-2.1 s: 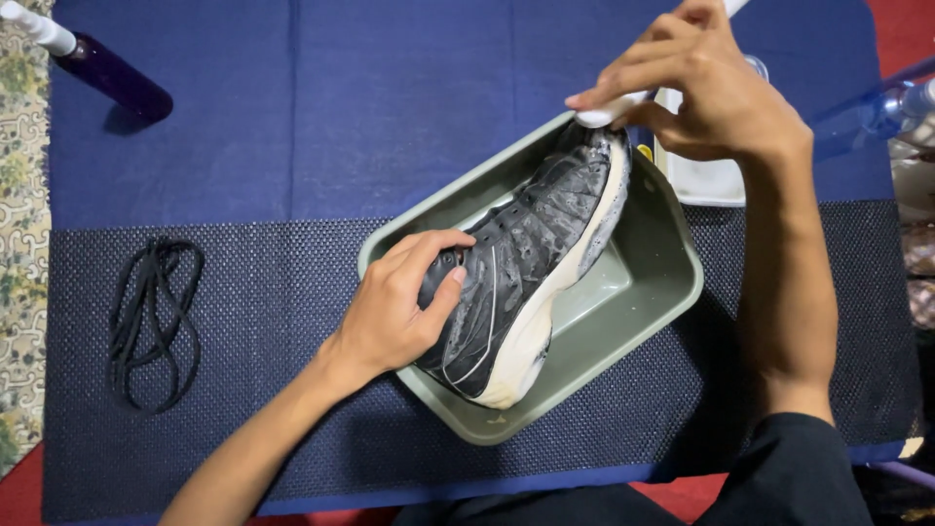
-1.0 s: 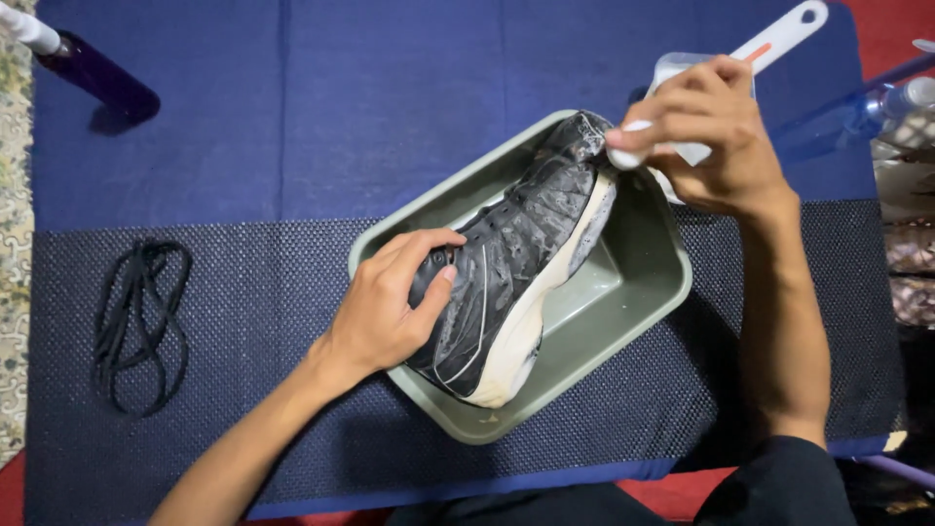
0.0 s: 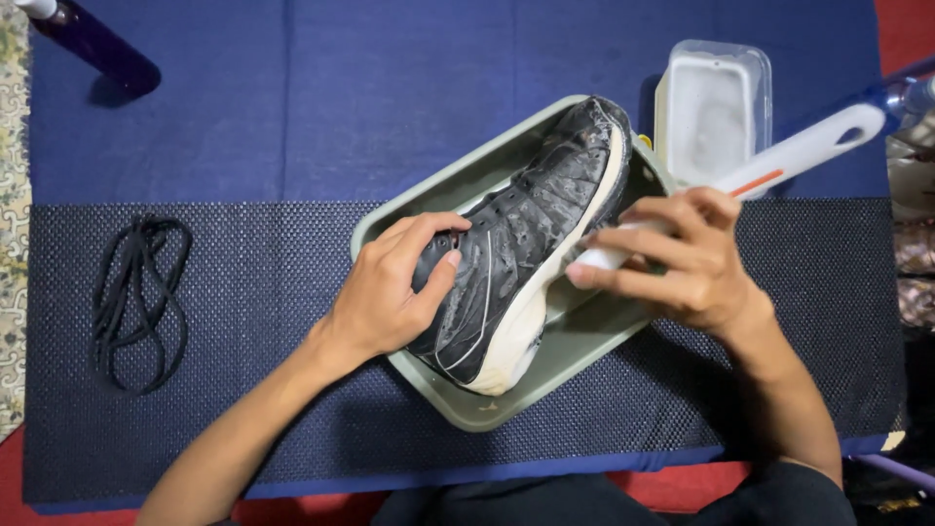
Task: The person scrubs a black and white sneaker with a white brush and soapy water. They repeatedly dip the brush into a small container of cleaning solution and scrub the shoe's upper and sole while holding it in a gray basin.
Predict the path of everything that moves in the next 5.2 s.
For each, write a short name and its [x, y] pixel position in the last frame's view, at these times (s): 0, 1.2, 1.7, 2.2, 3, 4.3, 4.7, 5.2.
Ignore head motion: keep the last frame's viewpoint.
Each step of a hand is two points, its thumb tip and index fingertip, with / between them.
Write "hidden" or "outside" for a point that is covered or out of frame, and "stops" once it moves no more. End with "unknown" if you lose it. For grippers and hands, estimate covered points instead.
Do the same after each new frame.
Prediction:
white scrub brush with orange stripe: [723, 193] [713, 219] [733, 168] [738, 149] [732, 137] [744, 75] [751, 96] [760, 144]
right hand: [586, 271]/[577, 263] [570, 288]/[561, 290] [578, 248]/[576, 246] [615, 224]/[593, 234] [648, 189]/[596, 203] [654, 111]/[635, 101] [669, 147]/[648, 130] [661, 202]/[619, 211]

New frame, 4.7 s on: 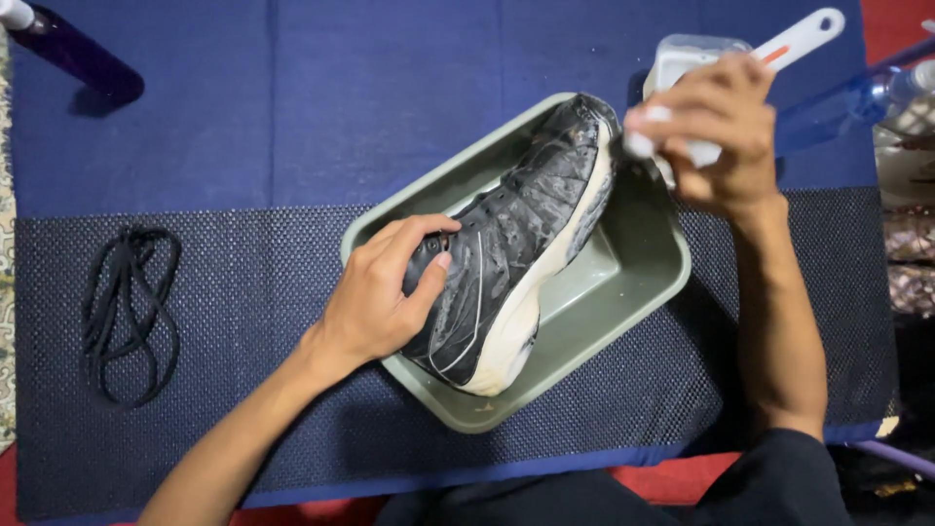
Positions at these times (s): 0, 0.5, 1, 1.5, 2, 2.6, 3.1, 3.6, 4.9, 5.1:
white scrub brush with orange stripe: [733, 83] [742, 131] [719, 180] [682, 211] [615, 258] [600, 300] [595, 294] [593, 308] [704, 229] [720, 213]
right hand: [654, 138]/[633, 122] [648, 193]/[607, 204] [596, 240]/[575, 260] [564, 282]/[543, 295] [531, 336]/[514, 341] [496, 386]/[530, 396] [497, 388]/[512, 394] [503, 406]/[521, 410] [573, 298]/[569, 300] [582, 279]/[570, 282]

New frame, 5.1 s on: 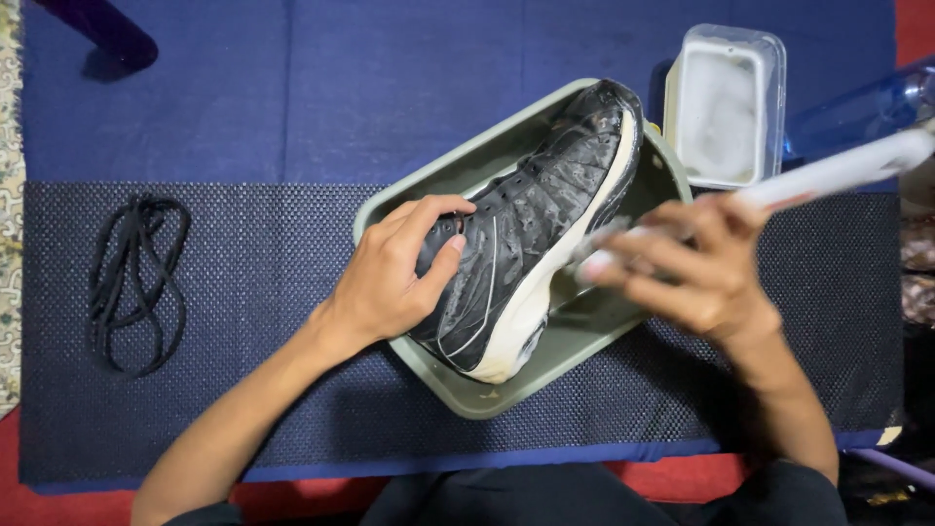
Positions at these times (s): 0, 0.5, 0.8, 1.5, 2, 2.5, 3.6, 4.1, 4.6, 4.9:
white scrub brush with orange stripe: [745, 203] [780, 153] [768, 139] [750, 115] [753, 89] [747, 63] [726, 22] [722, 28] [717, 30] [742, 68]
right hand: [596, 265]/[585, 267] [655, 228]/[631, 213] [641, 209]/[643, 218] [668, 198]/[644, 172] [670, 134]/[654, 144] [661, 104]/[655, 99] [648, 60]/[628, 47] [637, 64]/[623, 51] [632, 80]/[621, 63] [661, 98]/[662, 99]

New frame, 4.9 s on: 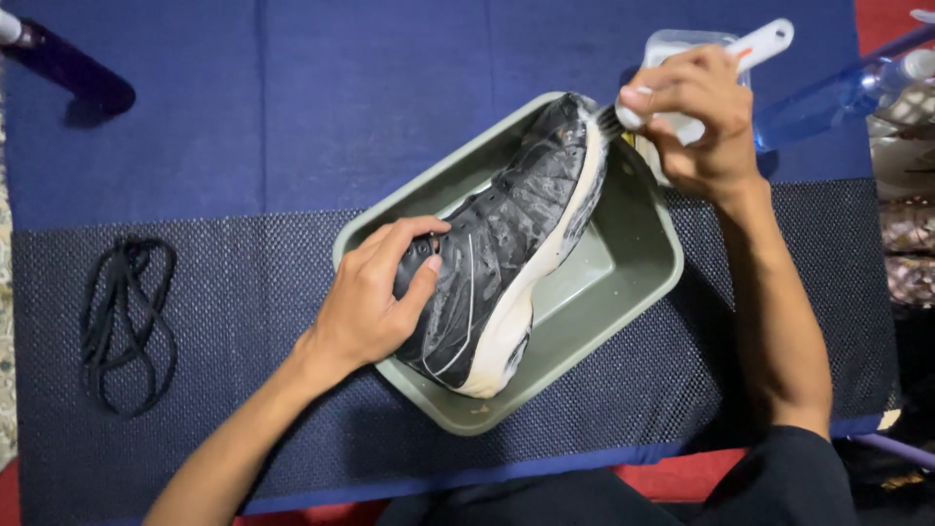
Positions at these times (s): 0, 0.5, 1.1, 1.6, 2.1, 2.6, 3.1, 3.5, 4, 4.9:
black and white sneaker: [503, 248] [504, 248] [502, 245] [504, 244] [504, 245] [504, 243] [503, 243] [505, 245] [506, 273] [506, 273]
white scrub brush with orange stripe: [701, 75] [739, 69] [715, 170] [698, 215] [706, 221] [703, 208] [665, 235] [666, 262] [702, 262] [671, 308]
gray-green plastic basin: [510, 263] [510, 263] [510, 263] [510, 263] [510, 263] [510, 263] [510, 263] [510, 263] [524, 260] [529, 259]
left hand: [433, 262]/[443, 230] [434, 260]/[444, 228] [433, 258]/[443, 226] [434, 253]/[447, 222] [433, 255]/[446, 225] [433, 257]/[445, 225] [428, 254]/[443, 225] [423, 255]/[433, 243] [421, 254]/[404, 269] [418, 252]/[425, 250]
right hand: [628, 109]/[629, 110] [645, 129]/[626, 121] [575, 254]/[569, 248] [569, 282]/[565, 287] [565, 286]/[572, 289] [570, 270]/[575, 272] [563, 292]/[539, 299] [611, 313]/[595, 286] [622, 285]/[627, 251] [586, 332]/[597, 314]

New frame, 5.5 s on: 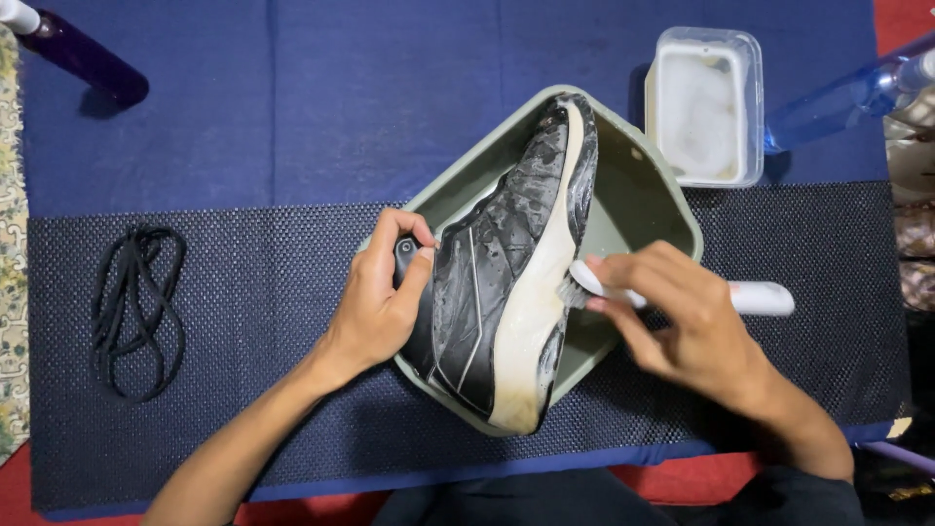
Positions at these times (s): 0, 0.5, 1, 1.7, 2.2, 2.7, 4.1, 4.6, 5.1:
white scrub brush with orange stripe: [676, 294] [678, 307] [679, 312] [678, 295] [650, 284] [639, 261] [625, 240] [632, 263] [641, 267]
left hand: [427, 252]/[429, 246] [428, 252]/[431, 246] [427, 250]/[430, 242] [431, 253]/[432, 245] [436, 270]/[429, 243] [438, 278]/[448, 276] [447, 274]/[462, 283] [446, 276]/[460, 279] [454, 276]/[476, 277]
right hand: [593, 300]/[594, 274] [596, 314]/[601, 298] [591, 327]/[591, 287] [615, 337]/[589, 307] [566, 375]/[590, 371] [561, 342]/[598, 352] [565, 329]/[556, 333] [553, 364]/[581, 362] [569, 348]/[575, 353]

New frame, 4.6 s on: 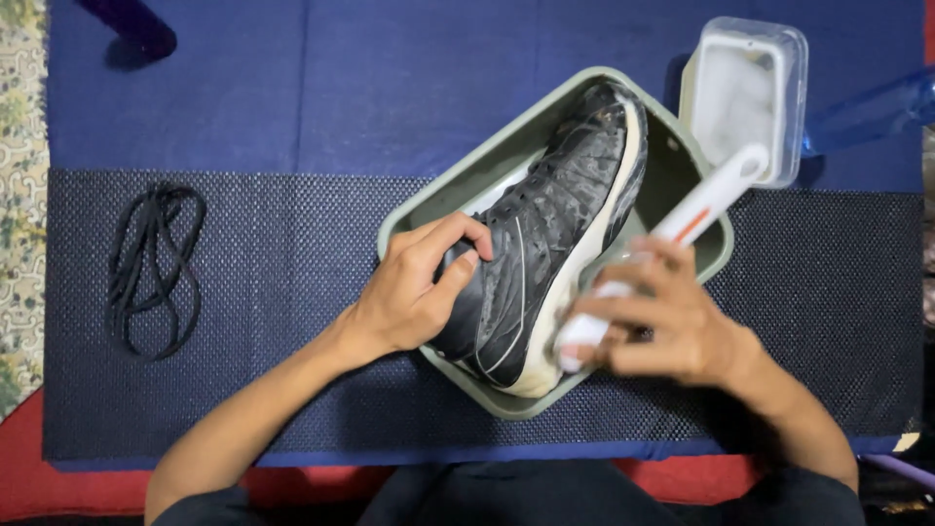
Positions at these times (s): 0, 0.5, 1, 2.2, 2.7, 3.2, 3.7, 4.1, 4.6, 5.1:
white scrub brush with orange stripe: [663, 253] [672, 258] [672, 255] [693, 224] [736, 202] [751, 181] [753, 174] [750, 172] [742, 151] [753, 92]
right hand: [572, 350]/[601, 351] [590, 335]/[595, 341] [612, 325]/[589, 325] [607, 284]/[588, 287] [608, 260]/[599, 264] [613, 244]/[635, 259] [610, 250]/[628, 262] [637, 238]/[630, 251] [629, 215]/[647, 229] [672, 137]/[671, 142]

